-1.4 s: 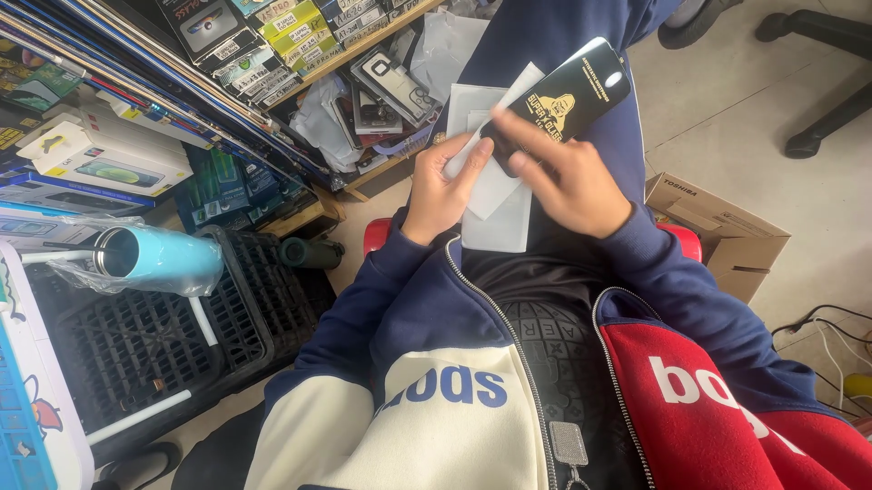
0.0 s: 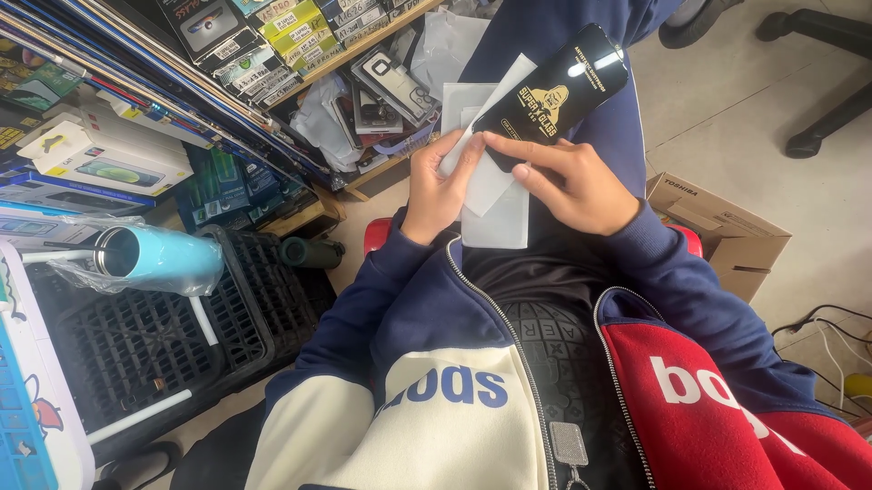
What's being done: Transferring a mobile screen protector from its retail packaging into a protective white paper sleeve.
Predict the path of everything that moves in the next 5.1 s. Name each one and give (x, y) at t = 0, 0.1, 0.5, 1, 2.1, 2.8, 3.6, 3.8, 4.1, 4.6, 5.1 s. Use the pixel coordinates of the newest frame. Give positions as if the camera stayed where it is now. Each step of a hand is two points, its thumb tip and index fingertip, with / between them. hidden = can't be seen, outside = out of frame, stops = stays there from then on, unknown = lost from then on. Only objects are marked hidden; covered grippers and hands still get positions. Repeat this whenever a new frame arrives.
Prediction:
left hand: (479, 138)/(489, 154) (478, 137)/(489, 153) (475, 128)/(487, 144) (473, 132)/(485, 142) (483, 142)/(477, 169) (476, 139)/(486, 153) (484, 143)/(476, 165) (485, 143)/(469, 177) (485, 145)/(484, 169) (485, 139)/(493, 160) (483, 140)/(492, 159)
right hand: (519, 161)/(489, 135) (526, 151)/(496, 127) (561, 127)/(543, 81) (543, 143)/(512, 116) (560, 122)/(556, 69) (559, 123)/(552, 61) (572, 114)/(590, 47) (530, 156)/(524, 101) (541, 144)/(525, 100) (524, 167)/(503, 138) (576, 112)/(581, 52)

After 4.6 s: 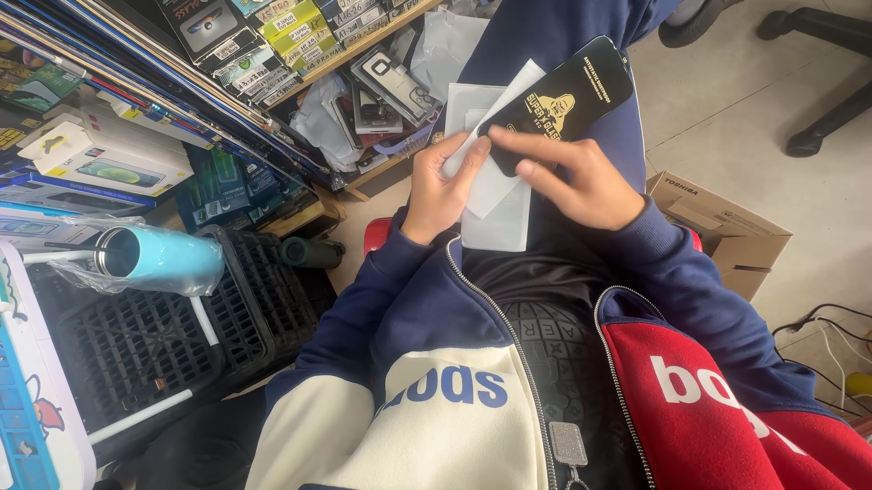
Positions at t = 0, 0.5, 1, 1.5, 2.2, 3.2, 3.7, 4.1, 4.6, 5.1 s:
black screen protector with gold print: (555, 105) (551, 105) (549, 95) (549, 100) (553, 102) (568, 114) (620, 70) (582, 97) (569, 106) hidden
white paper sleeve: (490, 161) (490, 158) (486, 154) (486, 155) (489, 157) (502, 178) (513, 184) (516, 189) (516, 187) (513, 182)
left hand: (485, 138)/(493, 159) (484, 139)/(492, 158) (475, 137)/(488, 153) (481, 141)/(490, 154) (485, 142)/(479, 170) (489, 145)/(498, 161) (498, 152)/(504, 154) (498, 153)/(507, 160) (505, 159)/(506, 165) (498, 151)/(503, 158)
right hand: (525, 166)/(503, 137) (576, 111)/(581, 51) (516, 192)/(490, 170) (576, 112)/(594, 48) (593, 93)/(643, 28) (575, 110)/(572, 126) (633, 85)/(609, 81) (599, 98)/(579, 119) (577, 102)/(613, 46) (542, 144)/(539, 120)

